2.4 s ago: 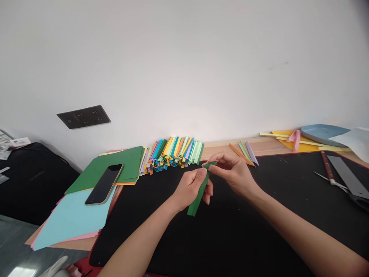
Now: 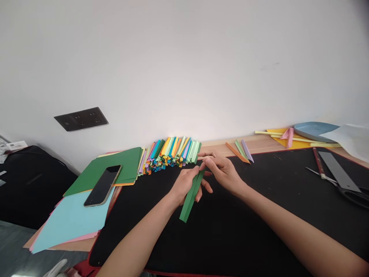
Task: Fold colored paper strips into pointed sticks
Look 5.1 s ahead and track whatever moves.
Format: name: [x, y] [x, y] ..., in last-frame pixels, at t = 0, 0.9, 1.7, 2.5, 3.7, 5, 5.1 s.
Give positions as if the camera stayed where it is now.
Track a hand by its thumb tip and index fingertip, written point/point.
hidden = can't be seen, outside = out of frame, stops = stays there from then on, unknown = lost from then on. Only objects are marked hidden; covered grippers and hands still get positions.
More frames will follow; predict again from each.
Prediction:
left hand: [201, 162]/[212, 176] [197, 162]/[206, 170] [198, 163]/[206, 175] [200, 164]/[204, 176] [202, 166]/[203, 179] [205, 172]/[204, 188] [205, 172]/[205, 187]
right hand: [206, 160]/[200, 170] [207, 156]/[206, 167] [202, 165]/[204, 168] [201, 163]/[200, 167] [203, 165]/[203, 172] [205, 170]/[200, 171] [205, 170]/[199, 170]

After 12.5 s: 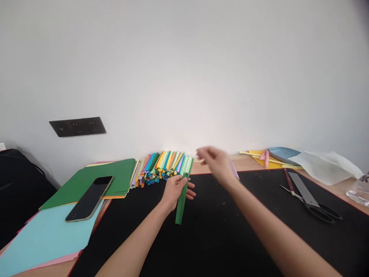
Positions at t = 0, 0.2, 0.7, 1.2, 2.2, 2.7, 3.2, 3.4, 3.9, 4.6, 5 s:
left hand: [190, 177]/[190, 181] [191, 176]/[191, 181] [193, 176]/[193, 185] [192, 179]/[191, 185] [190, 177]/[188, 189] [192, 178]/[190, 190] stops
right hand: [195, 157]/[193, 159] [189, 168]/[187, 174] [188, 172]/[191, 181] [189, 173]/[189, 179] [190, 174]/[187, 178] [190, 174]/[190, 179] [190, 174]/[190, 179] [191, 173]/[191, 180] [192, 175]/[192, 179] [190, 175]/[191, 182] [189, 173]/[189, 181]

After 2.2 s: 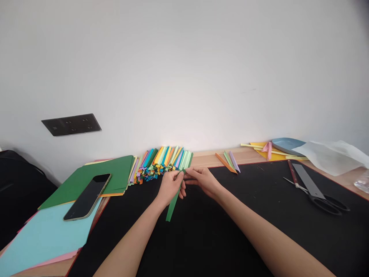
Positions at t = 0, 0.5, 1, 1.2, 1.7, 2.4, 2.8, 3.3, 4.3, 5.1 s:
dark green paper strip: [175, 197] [177, 196] [176, 198] [177, 197] [177, 199] [176, 198] [179, 197] [191, 172] [195, 169] [196, 172]
left hand: [187, 172]/[185, 184] [189, 173]/[187, 186] [189, 173]/[188, 184] [189, 172]/[190, 182] [191, 173]/[189, 184] [190, 174]/[189, 185] [189, 172]/[188, 184] [191, 177]/[190, 184] [183, 168]/[186, 173] [184, 169]/[186, 174]
right hand: [186, 169]/[184, 174] [187, 169]/[187, 174] [187, 169]/[187, 175] [188, 169]/[188, 175] [189, 170]/[189, 174] [187, 170]/[188, 177] [186, 168]/[186, 176] [198, 158]/[200, 165] [187, 172]/[186, 171] [184, 178]/[185, 181]

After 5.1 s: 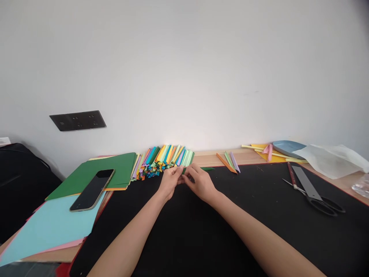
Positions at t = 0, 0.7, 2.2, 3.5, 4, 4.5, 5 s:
dark green paper strip: [197, 169] [194, 168] [193, 182] stops
left hand: [186, 166]/[187, 172] [188, 167]/[190, 168] [185, 165]/[184, 167] stops
right hand: [185, 175]/[186, 178] [190, 168]/[186, 166] [186, 168]/[187, 171] [187, 164]/[188, 171] [186, 165]/[187, 172] [185, 166]/[184, 170] [186, 166]/[184, 170]

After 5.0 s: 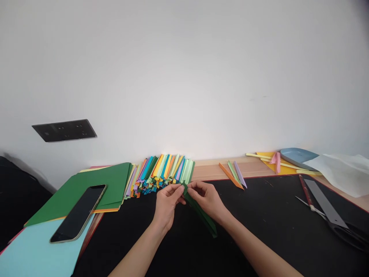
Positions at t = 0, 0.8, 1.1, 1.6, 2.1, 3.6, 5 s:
dark green paper strip: [201, 210] [202, 212] [202, 213] [204, 212] [202, 212] [203, 212] [208, 216]
left hand: [186, 187]/[185, 188] [187, 187]/[186, 188] [187, 188]/[186, 189] [188, 189]/[186, 190] [186, 186]/[186, 190] [189, 188]/[188, 199] [191, 193]/[188, 203]
right hand: [187, 189]/[185, 192] [187, 188]/[188, 194] [187, 188]/[189, 195] [188, 188]/[188, 195] [188, 190]/[190, 194] [190, 194]/[190, 193] [192, 196]/[190, 193]

